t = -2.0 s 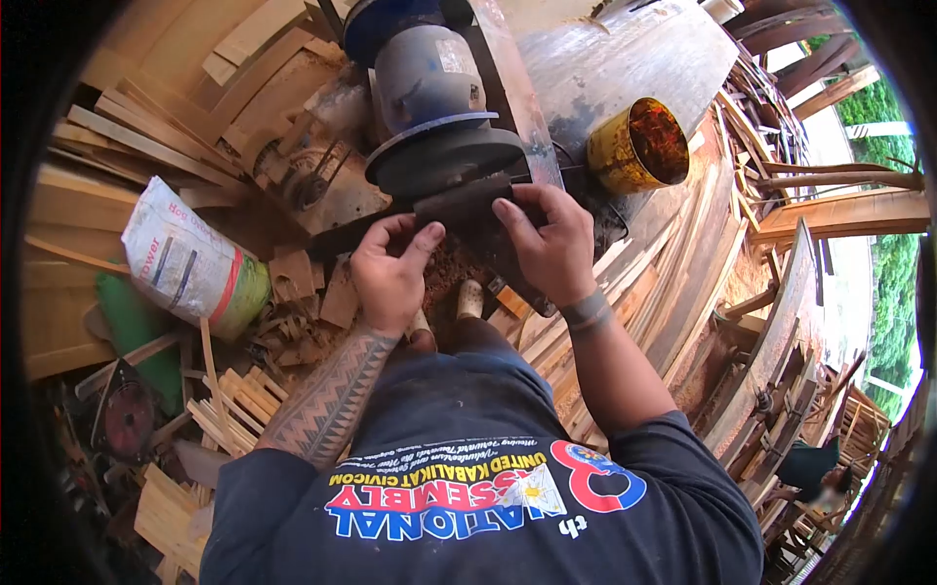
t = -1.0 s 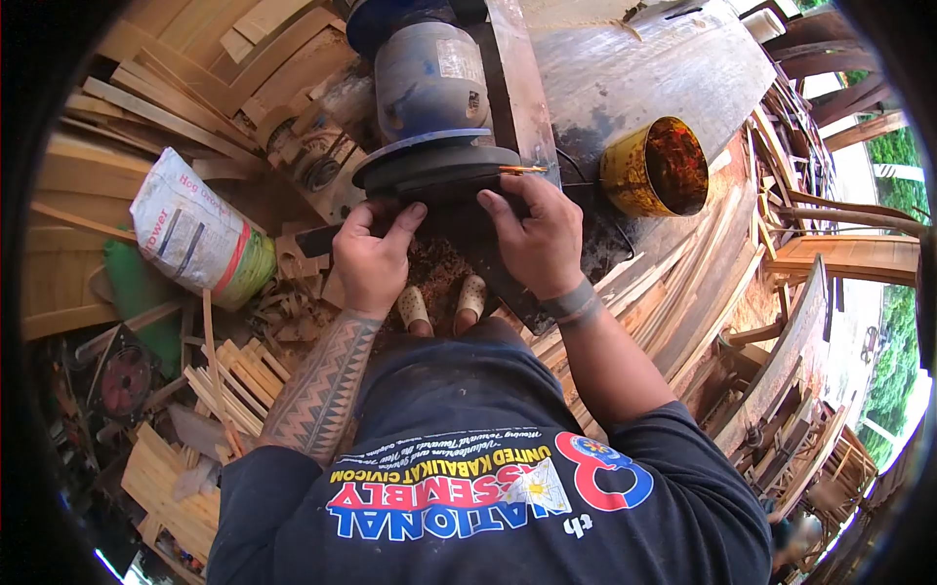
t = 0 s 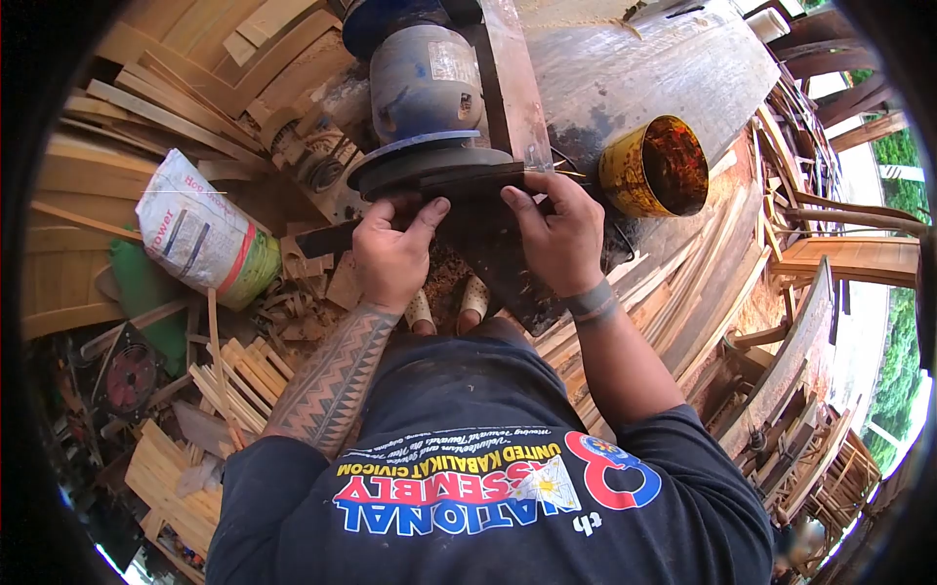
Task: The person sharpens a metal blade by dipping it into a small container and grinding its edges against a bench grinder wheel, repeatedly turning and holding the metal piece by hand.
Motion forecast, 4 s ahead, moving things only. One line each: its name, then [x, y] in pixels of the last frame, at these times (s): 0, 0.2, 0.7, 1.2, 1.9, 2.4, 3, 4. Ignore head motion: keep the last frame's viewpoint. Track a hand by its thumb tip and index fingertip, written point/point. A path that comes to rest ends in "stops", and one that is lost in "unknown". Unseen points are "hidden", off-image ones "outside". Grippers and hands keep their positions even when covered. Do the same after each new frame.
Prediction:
dark metal planer blade holder with blades: [471, 184] [482, 182] [505, 180] [521, 178] [505, 180] [477, 183] [447, 188] [447, 347]
left hand: [443, 201]/[427, 202] [452, 200]/[436, 200] [474, 197]/[459, 196] [491, 192]/[475, 192] [472, 195]/[458, 194] [443, 201]/[429, 200] [417, 206]/[402, 207] [425, 400]/[425, 421]
right hand: [509, 190]/[524, 180] [518, 190]/[533, 181] [540, 187]/[553, 176] [557, 185]/[571, 176] [541, 187]/[555, 178] [511, 192]/[527, 181] [481, 195]/[499, 184] [463, 311]/[468, 270]

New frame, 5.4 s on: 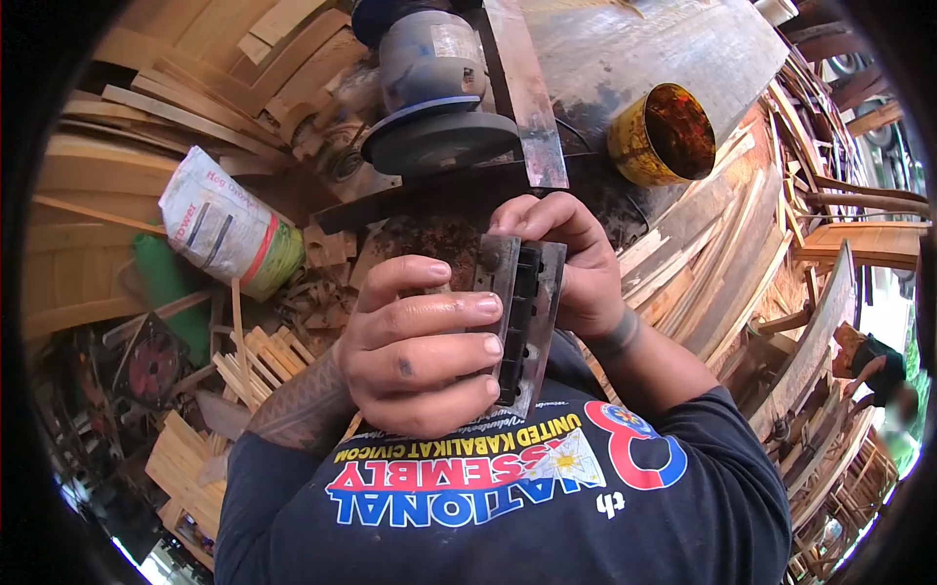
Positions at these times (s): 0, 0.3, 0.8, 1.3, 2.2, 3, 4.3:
dark metal planer blade holder with blades: [520, 320] [519, 335] [504, 332] [508, 312] [518, 309] [518, 288] [708, 124]
left hand: [483, 378]/[485, 387] [483, 392]/[482, 400] [506, 408]/[480, 392] [517, 393]/[483, 375] [528, 368]/[549, 331] [534, 390]/[562, 378] [497, 382]/[502, 310]
right hand: [544, 275]/[521, 233] [540, 290]/[520, 244] [524, 288]/[502, 244] [523, 271]/[501, 230] [514, 251]/[496, 228] [526, 268]/[500, 231] [727, 112]/[732, 109]

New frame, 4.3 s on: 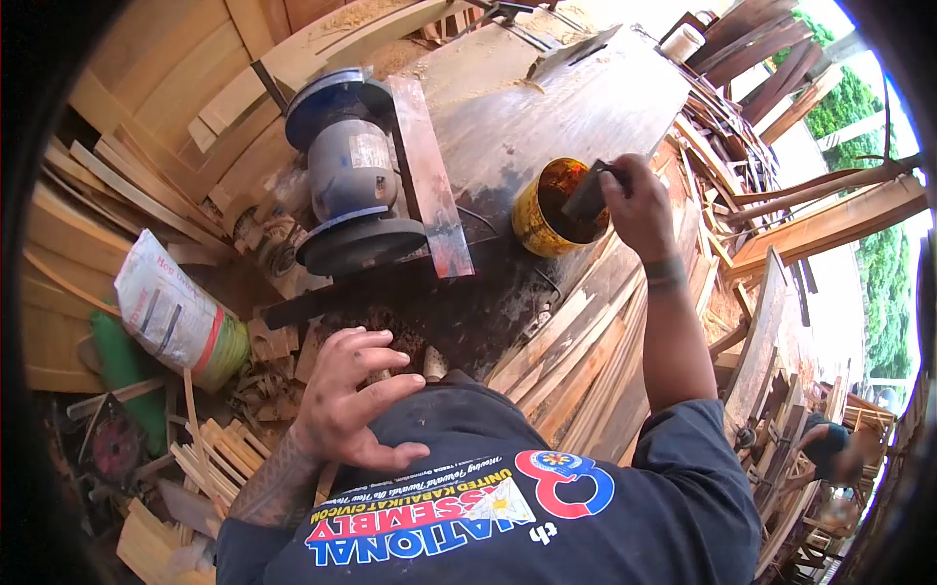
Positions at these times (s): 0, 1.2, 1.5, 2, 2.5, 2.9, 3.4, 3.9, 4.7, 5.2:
dark metal planer blade holder with blades: [589, 193] [567, 213] [466, 243] [361, 279] [360, 265] [378, 253] [406, 244] [417, 241] [380, 255] [364, 261]
left hand: [423, 443]/[415, 384] [407, 375]/[404, 363] [403, 311]/[396, 292] [335, 291]/[327, 287] [338, 275]/[330, 279] [356, 269]/[344, 274] [382, 261]/[368, 265] [392, 258]/[378, 261] [357, 268]/[346, 273] [342, 274]/[333, 279]
right hand: [604, 178]/[611, 173] [576, 207]/[589, 204] [501, 228]/[511, 224] [384, 278]/[402, 263] [384, 261]/[403, 249] [403, 253]/[418, 242] [432, 244]/[444, 235] [444, 239]/[455, 231] [404, 254]/[419, 241] [388, 261]/[405, 249]

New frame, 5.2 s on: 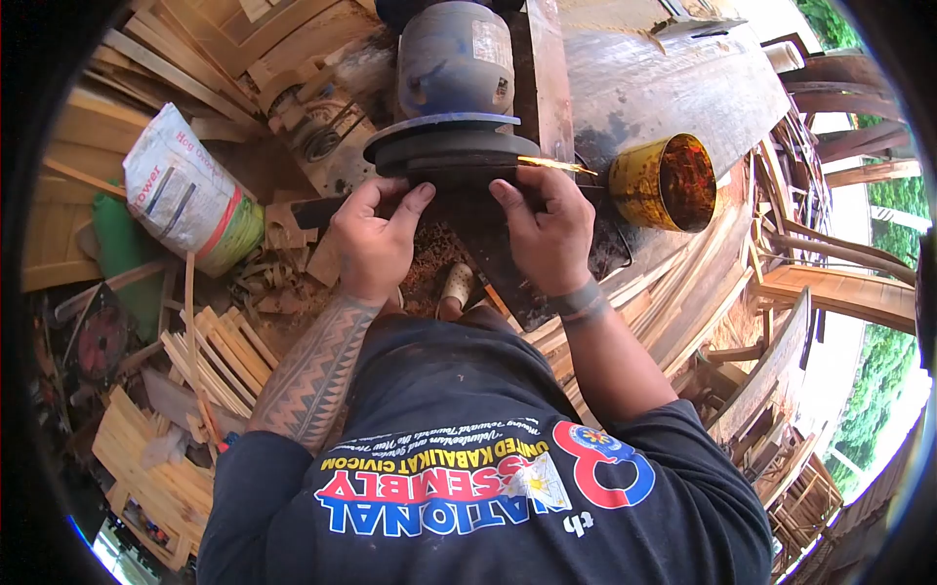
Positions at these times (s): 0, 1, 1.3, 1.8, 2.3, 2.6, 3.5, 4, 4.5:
dark metal planer blade holder with blades: [463, 177] [524, 173] [541, 174] [549, 174] [510, 173] [492, 173] [471, 247] [503, 323] [534, 351]
left hand: [429, 187]/[410, 188] [491, 184]/[468, 183] [510, 184]/[484, 179] [518, 186]/[491, 180] [478, 185]/[454, 184] [460, 186]/[435, 184] [443, 286]/[420, 270] [481, 393]/[474, 402] [501, 411]/[484, 428]
right hand: [496, 186]/[520, 177] [560, 182]/[572, 176] [575, 183]/[587, 177] [581, 182]/[594, 176] [542, 183]/[560, 179] [525, 183]/[546, 176] [512, 244]/[522, 218] [534, 287]/[524, 242] [566, 313]/[556, 261]

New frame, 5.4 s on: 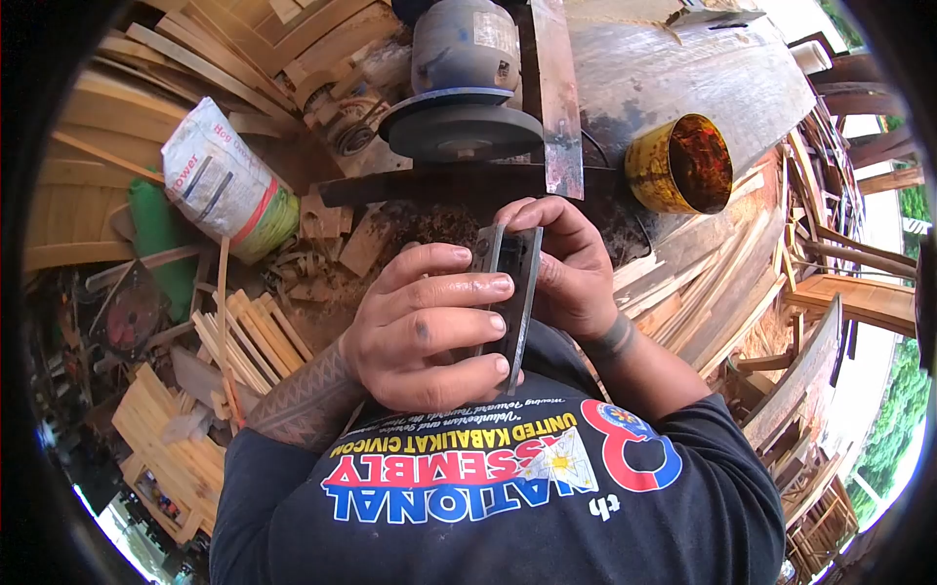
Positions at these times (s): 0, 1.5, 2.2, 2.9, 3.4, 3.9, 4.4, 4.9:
dark metal planer blade holder with blades: [507, 304] [708, 158] [692, 154] [441, 197] [450, 182] [464, 151] [473, 145] [490, 145]
left hand: [506, 374]/[499, 369] [469, 333]/[462, 298] [420, 314]/[416, 296] [410, 215]/[403, 200] [415, 188]/[404, 182] [432, 163]/[412, 164] [443, 158]/[422, 159] [461, 156]/[439, 157]
right hand: [524, 267]/[518, 224] [726, 142]/[733, 136] [701, 145]/[716, 137] [460, 201]/[493, 188] [476, 196]/[501, 181] [500, 161]/[520, 155] [508, 155]/[527, 152] [525, 154]/[540, 153]

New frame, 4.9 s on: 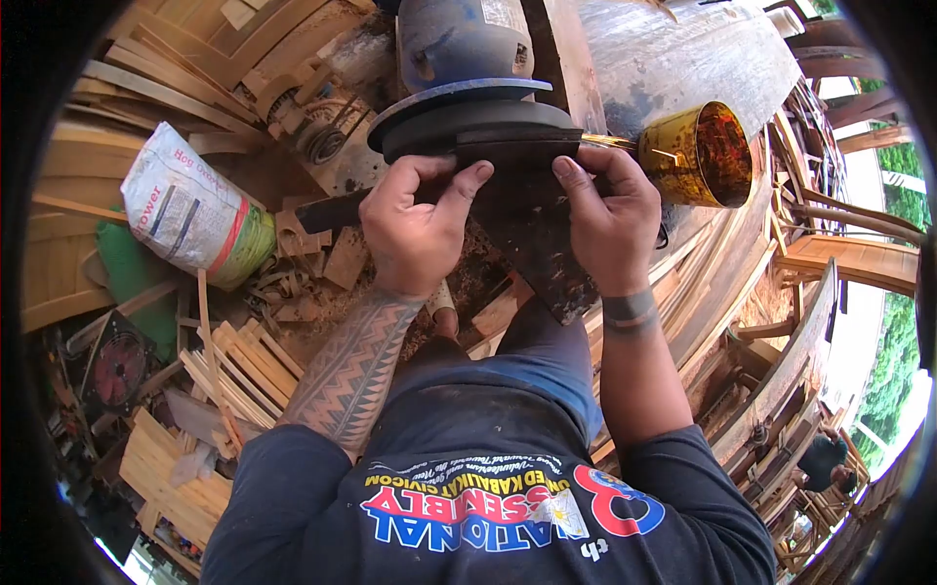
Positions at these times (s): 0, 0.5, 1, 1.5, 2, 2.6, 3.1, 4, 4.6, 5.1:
dark metal planer blade holder with blades: [517, 151] [486, 154] [458, 164] [470, 160] [509, 151] [540, 149] [491, 152] [473, 155] [534, 148] [556, 148]
left hand: [484, 167]/[454, 169] [450, 171]/[422, 172] [419, 175]/[394, 177] [432, 174]/[405, 176] [477, 166]/[446, 168] [507, 163]/[475, 164] [455, 169]/[427, 172] [435, 173]/[406, 177] [501, 164]/[469, 164] [527, 164]/[496, 162]
right hand: [561, 160]/[574, 157] [530, 162]/[550, 159] [501, 166]/[524, 162] [513, 166]/[534, 162] [554, 161]/[569, 156] [579, 160]/[590, 158] [534, 162]/[553, 158] [517, 163]/[538, 159] [574, 161]/[588, 158] [595, 160]/[604, 157]

